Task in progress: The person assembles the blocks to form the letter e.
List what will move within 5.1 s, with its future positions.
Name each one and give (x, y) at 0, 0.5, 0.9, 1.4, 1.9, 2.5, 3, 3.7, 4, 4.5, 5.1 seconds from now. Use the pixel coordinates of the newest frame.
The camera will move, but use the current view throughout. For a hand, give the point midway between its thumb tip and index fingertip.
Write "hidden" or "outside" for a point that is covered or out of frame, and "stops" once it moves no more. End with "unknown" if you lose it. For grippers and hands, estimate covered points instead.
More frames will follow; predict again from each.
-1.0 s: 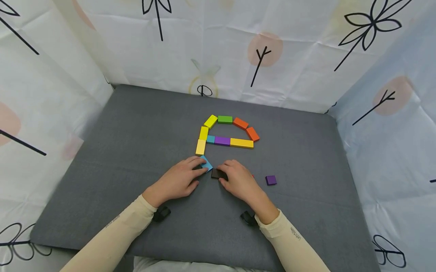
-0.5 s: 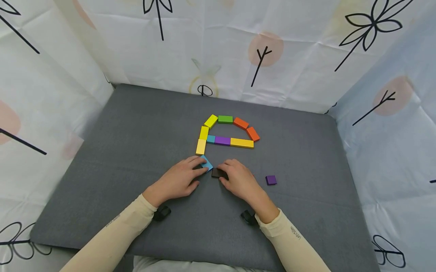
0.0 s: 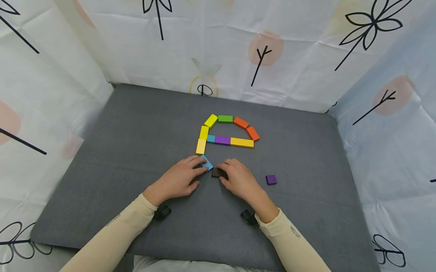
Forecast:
small red square block: hidden hidden (249, 179) (249, 178) (249, 176) (240, 173) (237, 174) (234, 174) stops
left hand: (203, 176) (207, 179) (212, 185) stops
right hand: (217, 175) (229, 168) (252, 175) (248, 181) (247, 180) (237, 176) unknown

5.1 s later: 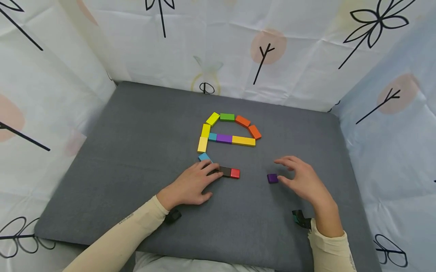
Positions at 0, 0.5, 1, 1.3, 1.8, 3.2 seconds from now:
small purple square block: (272, 178) (272, 178) (272, 178) (272, 177) (268, 174) (246, 174)
right hand: (276, 171) (273, 178) (272, 180) (272, 180) (268, 177) (245, 177)

